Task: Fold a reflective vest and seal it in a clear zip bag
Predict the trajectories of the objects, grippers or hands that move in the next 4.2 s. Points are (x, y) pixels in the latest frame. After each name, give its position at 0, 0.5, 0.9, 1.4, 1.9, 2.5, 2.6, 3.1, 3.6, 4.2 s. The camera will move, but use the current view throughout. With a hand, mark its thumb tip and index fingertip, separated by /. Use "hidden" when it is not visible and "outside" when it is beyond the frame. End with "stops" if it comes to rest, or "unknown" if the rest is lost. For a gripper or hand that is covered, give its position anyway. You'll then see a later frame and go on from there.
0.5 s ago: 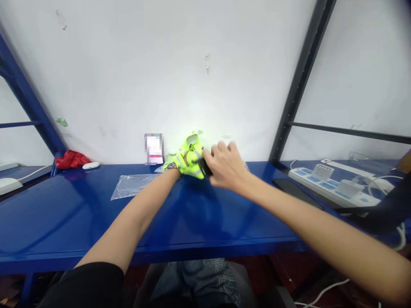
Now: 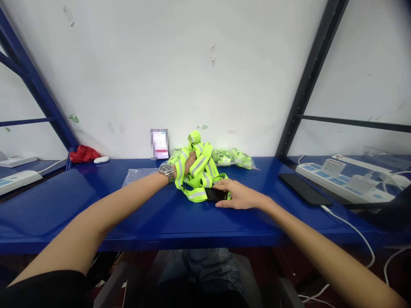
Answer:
clear zip bag: (138, 176) (146, 190) (138, 185) stops
right hand: (217, 205)/(211, 191) (213, 202)/(211, 188) (216, 201)/(211, 185) (213, 203)/(210, 187) (216, 203)/(214, 187) (225, 201)/(219, 182) (224, 201)/(219, 182) (224, 197)/(222, 179) (223, 202)/(222, 182) (223, 206)/(218, 179)

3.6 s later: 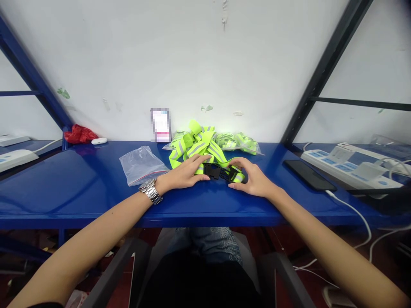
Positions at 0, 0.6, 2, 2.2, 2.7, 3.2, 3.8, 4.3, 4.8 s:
neon yellow reflective vest: (202, 152) (203, 154) (202, 149) (203, 148) (200, 149) (201, 151) (205, 153) (209, 144) (215, 148)
left hand: (209, 178)/(213, 157) (211, 181)/(215, 158) (200, 147)/(207, 155) (201, 156)/(204, 165) (195, 145)/(204, 142) (207, 165)/(205, 166) unknown
right hand: (229, 185)/(228, 166) (228, 189)/(224, 163) (222, 165)/(217, 160) (222, 168)/(216, 164) (221, 169)/(212, 166) (218, 181)/(210, 178) (219, 177)/(216, 168) (228, 151)/(213, 161) (228, 147)/(237, 136)

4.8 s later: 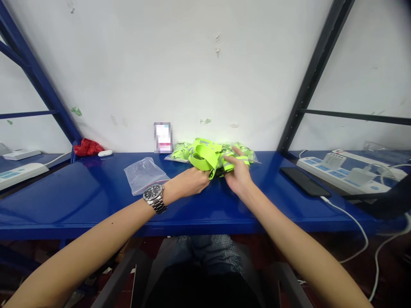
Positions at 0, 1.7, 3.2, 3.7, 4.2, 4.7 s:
neon yellow reflective vest: (213, 158) (208, 166) (206, 167) (205, 165) (203, 170) (204, 174)
left hand: (207, 180)/(208, 179) (204, 190)/(212, 185) (210, 185)/(208, 183) (209, 177)/(208, 179) (202, 176)/(197, 183) (199, 181)/(200, 178)
right hand: (225, 157)/(233, 147) (220, 195)/(218, 192) (217, 182)/(218, 181) (213, 190)/(213, 187) (210, 181)/(219, 183) (208, 183)/(216, 181)

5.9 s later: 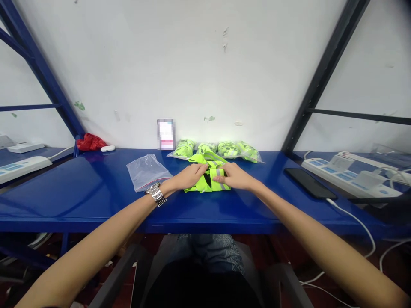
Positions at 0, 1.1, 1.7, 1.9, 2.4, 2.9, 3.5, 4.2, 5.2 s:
left hand: (209, 165)/(204, 176) (216, 189)/(214, 175) (214, 170)/(200, 180) (208, 166)/(202, 172) (219, 197)/(220, 171) (218, 180)/(211, 172) (215, 161)/(206, 166) (210, 184)/(208, 160) (219, 171)/(214, 152)
right hand: (213, 179)/(225, 180) (218, 171)/(222, 176) (218, 176)/(220, 177) (214, 173)/(225, 175) (214, 174)/(225, 174) (216, 168)/(218, 162) (213, 159)/(215, 172) (210, 161)/(208, 164) (220, 156)/(214, 156)

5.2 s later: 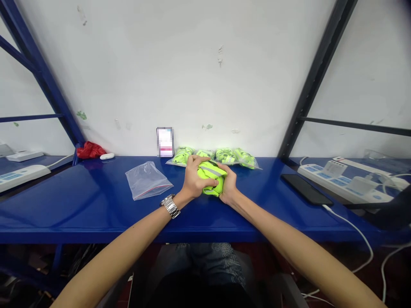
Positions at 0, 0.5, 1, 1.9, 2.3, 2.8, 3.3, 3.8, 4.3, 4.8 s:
neon yellow reflective vest: (211, 177) (212, 174) (213, 174) (225, 181) (222, 187) (221, 190) (217, 188) (218, 194) (215, 190) (216, 194)
clear zip bag: (148, 181) (148, 181) (148, 181) (148, 181) (153, 183) (160, 186) (177, 190) (180, 187) (180, 190) (180, 197)
left hand: (217, 179)/(212, 160) (209, 166)/(212, 157) (210, 164)/(210, 147) (159, 181)/(176, 168) (156, 193)/(176, 175) (175, 198)/(196, 166) (198, 207)/(211, 160) (210, 214)/(217, 163) (198, 210)/(204, 179) (207, 215)/(209, 182)
right hand: (217, 164)/(211, 164) (217, 159)/(205, 160) (216, 161)/(209, 160) (225, 170)/(226, 166) (220, 175)/(223, 171) (219, 179)/(220, 174) (214, 178)/(214, 173) (211, 184)/(211, 180) stops

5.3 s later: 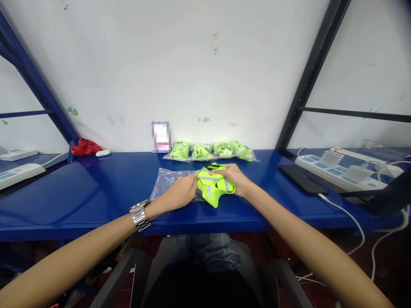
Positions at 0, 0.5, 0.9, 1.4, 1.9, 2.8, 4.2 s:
neon yellow reflective vest: (214, 184) (209, 173) (209, 161) (206, 167) (204, 170) (206, 171) (202, 173)
clear zip bag: (173, 185) (176, 180) (179, 172) (179, 167) (177, 164) (181, 168) (179, 169)
left hand: (198, 179)/(194, 189) (204, 178)/(201, 185) (209, 175)/(211, 179) (196, 168)/(196, 171) (195, 172)/(194, 177) (193, 169)/(191, 174) (198, 176)/(195, 180)
right hand: (208, 174)/(211, 171) (208, 164)/(210, 160) (211, 158)/(214, 155) (208, 173)/(204, 161) (210, 180)/(202, 170) (214, 179)/(205, 170) (199, 186)/(197, 175)

